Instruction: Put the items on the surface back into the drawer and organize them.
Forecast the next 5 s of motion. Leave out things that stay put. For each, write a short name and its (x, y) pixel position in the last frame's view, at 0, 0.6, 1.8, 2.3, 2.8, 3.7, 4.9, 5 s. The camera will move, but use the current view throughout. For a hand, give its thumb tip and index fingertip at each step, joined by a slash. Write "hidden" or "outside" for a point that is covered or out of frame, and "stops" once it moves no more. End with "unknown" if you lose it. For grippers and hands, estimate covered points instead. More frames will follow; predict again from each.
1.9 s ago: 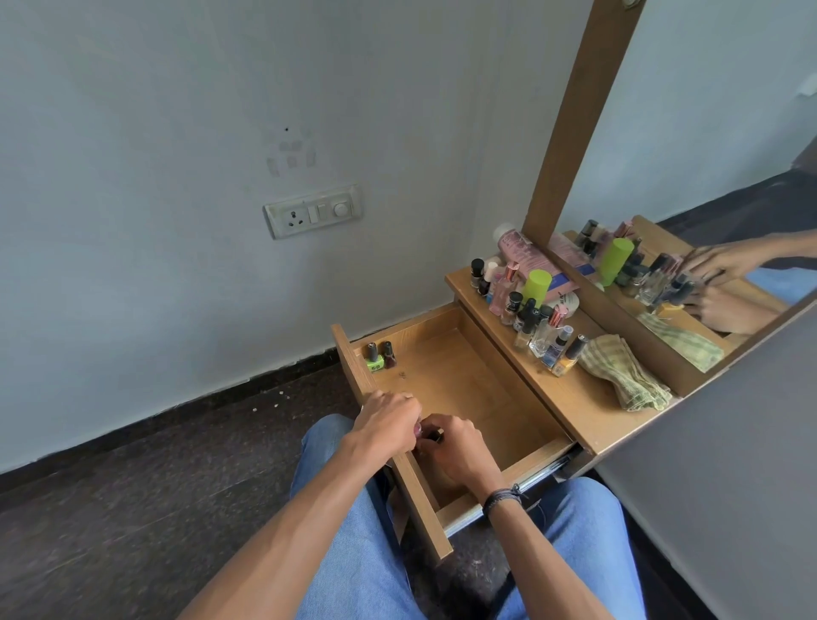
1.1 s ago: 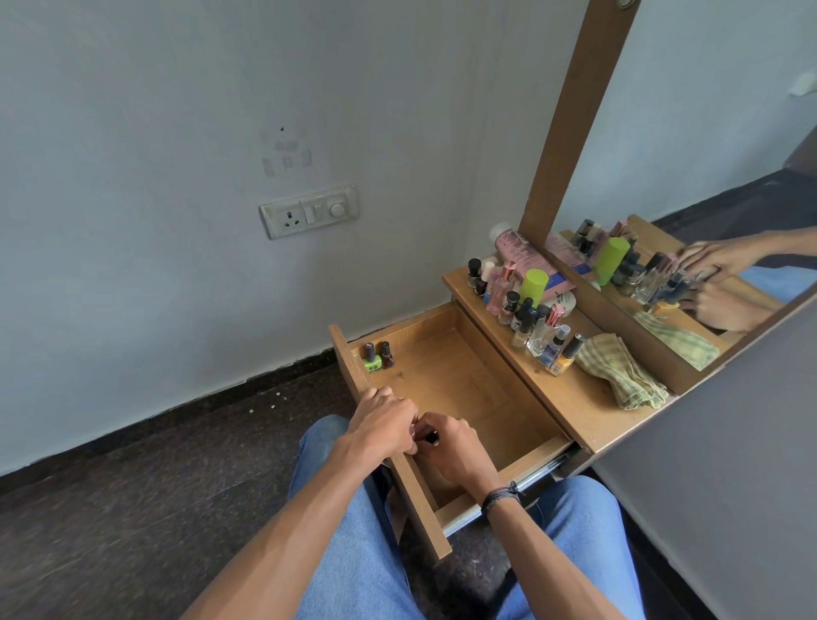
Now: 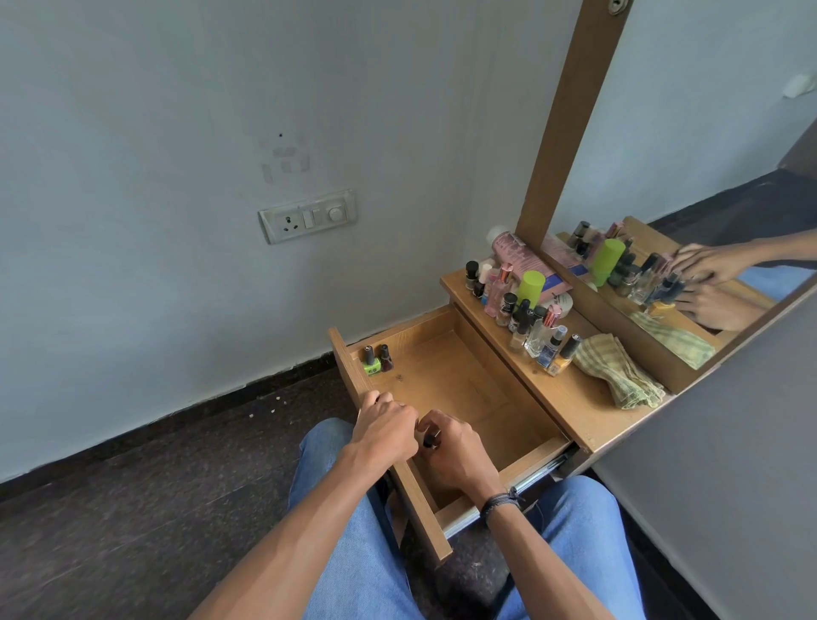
small dark nail polish bottle: (430, 440) (431, 438) (429, 471) (436, 491) (439, 496) hidden hidden hidden
left hand: (402, 425)/(409, 423) (403, 425)/(407, 425) (403, 428)/(408, 427) (402, 430)/(408, 428) (401, 429)/(408, 427) (426, 439)/(425, 416) (427, 431)/(428, 422) (428, 432)/(428, 422)
right hand: (428, 449)/(421, 431) (428, 449)/(423, 432) (441, 478)/(422, 467) (454, 482)/(444, 488) (453, 477)/(445, 481) (443, 460)/(430, 463) stops

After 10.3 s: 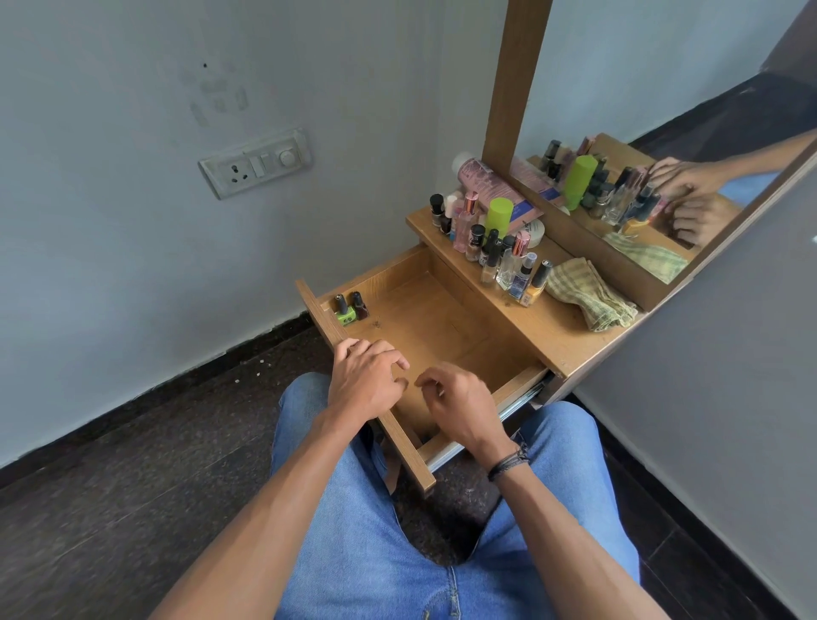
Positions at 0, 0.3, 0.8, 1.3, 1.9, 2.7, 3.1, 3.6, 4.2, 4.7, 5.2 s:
blue-purple bottle with silver cap: (522, 276) (522, 276) (497, 283) (488, 295) (497, 292) (408, 369) (402, 388) (407, 382) (413, 405) (423, 425) (420, 429)
amber bottle with black cap: (535, 285) (535, 285) (547, 276) (547, 283) (556, 285) (456, 361) (457, 363) (450, 375) (438, 399) (440, 409) (439, 410)
left hand: (406, 375)/(406, 364) (418, 361)/(417, 345) (414, 372)/(416, 354) (453, 343)/(449, 311) (488, 289)/(484, 275) (414, 367)/(414, 357) (409, 387)/(410, 375) (413, 381)/(414, 366) (416, 400)/(419, 389) (423, 429)/(431, 419) (392, 410)/(428, 417)
right hand: (435, 382)/(419, 387) (538, 286)/(553, 266) (504, 274)/(536, 247) (517, 290)/(540, 258) (531, 292)/(555, 260) (441, 371)/(444, 337) (442, 375)/(446, 343) (442, 380)/(443, 367) (446, 406)/(434, 399) (444, 413)/(436, 406) (447, 414)/(429, 409)

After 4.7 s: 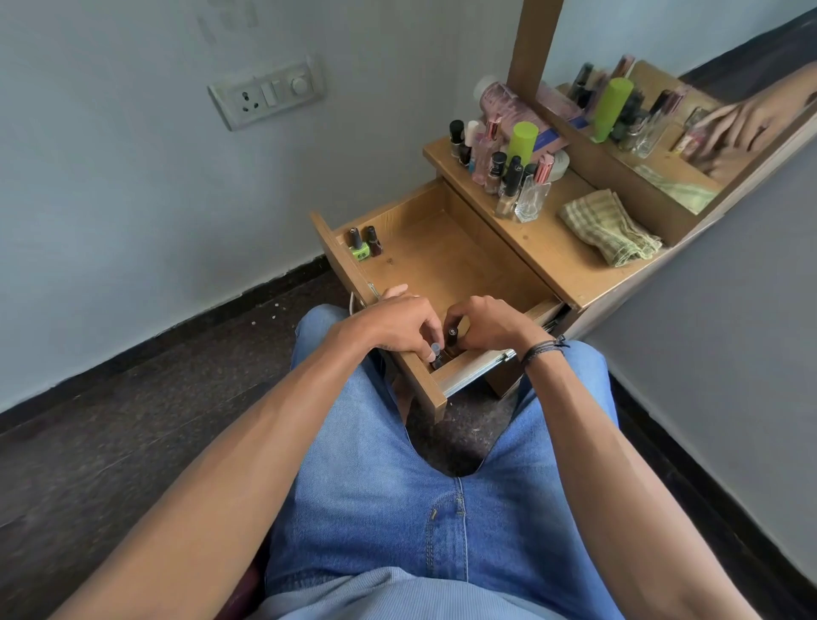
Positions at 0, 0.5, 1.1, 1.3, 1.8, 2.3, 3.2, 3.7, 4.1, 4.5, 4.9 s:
amber bottle with black cap: (452, 339) (451, 340) (445, 352) (446, 351) (443, 352) (444, 351) (372, 249) (363, 247) stops
left hand: (435, 357)/(443, 348) (405, 338)/(440, 347) (412, 339)/(436, 344) (410, 345)/(436, 348) (408, 341)/(445, 340) (414, 315)/(441, 311) (355, 262)/(323, 232) (351, 266)/(321, 234) (351, 265)/(323, 233) (356, 269)/(326, 234) (379, 253)/(352, 213)
right hand: (456, 345)/(448, 338) (458, 345)/(441, 340) (463, 344)/(440, 344) (461, 346)/(441, 348) (519, 254)/(507, 251) (447, 357)/(439, 342) (369, 254)/(380, 250) (373, 261)/(369, 251) (373, 259)/(368, 250) (389, 244)/(388, 237) (525, 185)/(527, 181)

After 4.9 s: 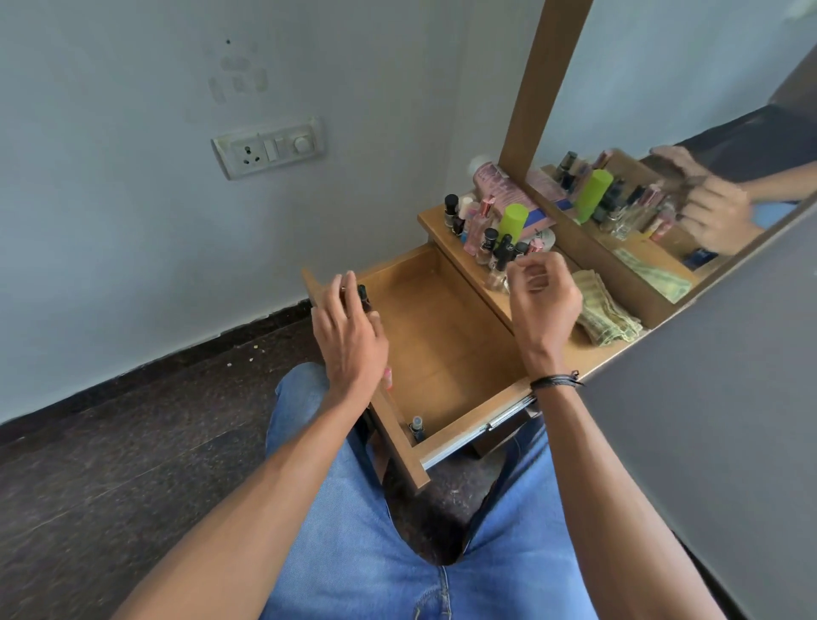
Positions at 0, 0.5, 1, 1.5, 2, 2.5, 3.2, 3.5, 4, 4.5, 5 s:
clear perfume bottle with pink cap: (535, 248) (524, 265) (515, 272) (487, 299) (436, 337) (433, 335) (419, 371) (429, 405) (433, 422) stops
beige glass bottle with dark cap: (498, 271) (498, 271) (496, 268) (458, 298) (389, 310) (394, 312) (386, 312) (387, 314) (389, 316) (418, 346) (415, 350)
left hand: (370, 316)/(347, 276) (490, 288)/(484, 257) (498, 290)/(496, 267) (460, 304)/(460, 291) (389, 313)/(388, 310) (391, 317)/(386, 311) (384, 315)/(377, 309) (385, 316)/(379, 308) (386, 321)/(381, 312) (415, 348)/(407, 329) (410, 351)/(411, 335)
right hand: (518, 266)/(520, 263) (506, 287)/(537, 261) (505, 288)/(521, 272) (475, 318)/(481, 299) (432, 348)/(437, 341) (430, 348)/(431, 336) (425, 383)/(420, 367) (450, 404)/(422, 399) (448, 411)/(425, 417) (440, 380)/(436, 360) (411, 371)/(418, 356)

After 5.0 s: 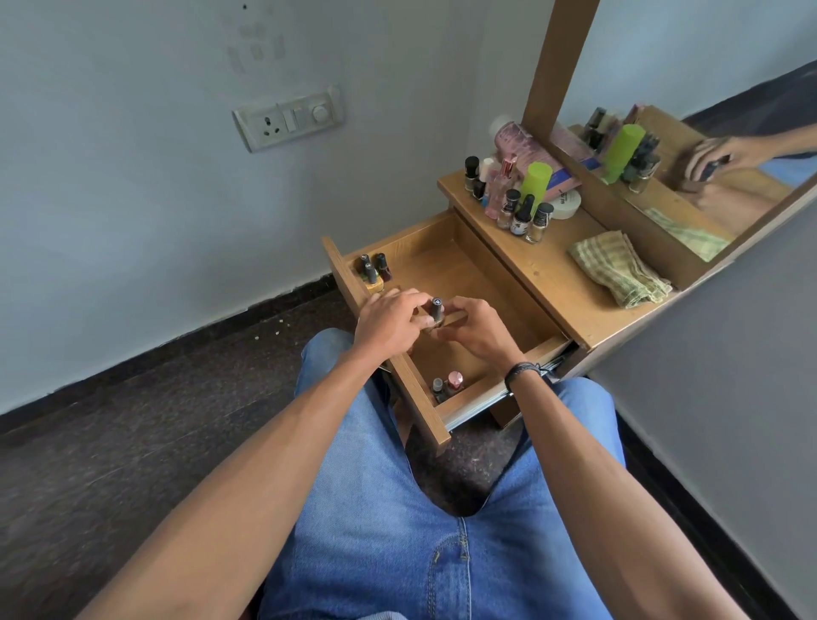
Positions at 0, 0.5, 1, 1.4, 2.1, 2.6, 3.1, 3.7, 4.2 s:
beige glass bottle with dark cap: (435, 314) (408, 299) (379, 286) (382, 286) (382, 286) (382, 286) (382, 286) hidden hidden
glass bottle with round black cap: (508, 208) (508, 208) (508, 208) (508, 208) (509, 207) (511, 210) (505, 217) (414, 264) (419, 275)
white-labelled bottle with tall black cap: (522, 217) (522, 217) (522, 217) (522, 217) (522, 212) (521, 219) (515, 228) (451, 281) (466, 267)
clear bottle with wide black cap: (539, 222) (539, 222) (539, 222) (539, 222) (541, 219) (538, 227) (533, 233) (463, 284) (474, 271)
left hand: (430, 315)/(431, 300) (393, 308)/(400, 270) (384, 313)/(375, 268) (389, 309)/(375, 264) (513, 232)/(499, 201) (508, 237)/(509, 200) (502, 236)/(500, 209) (426, 267)/(420, 255) (426, 279)/(422, 268)
right hand: (431, 335)/(438, 322) (414, 313)/(409, 301) (390, 301)/(389, 290) (414, 285)/(414, 273) (521, 228)/(547, 200) (516, 228)/(530, 216) (508, 238)/(518, 227) (446, 291)/(452, 279) (460, 273)/(469, 271)

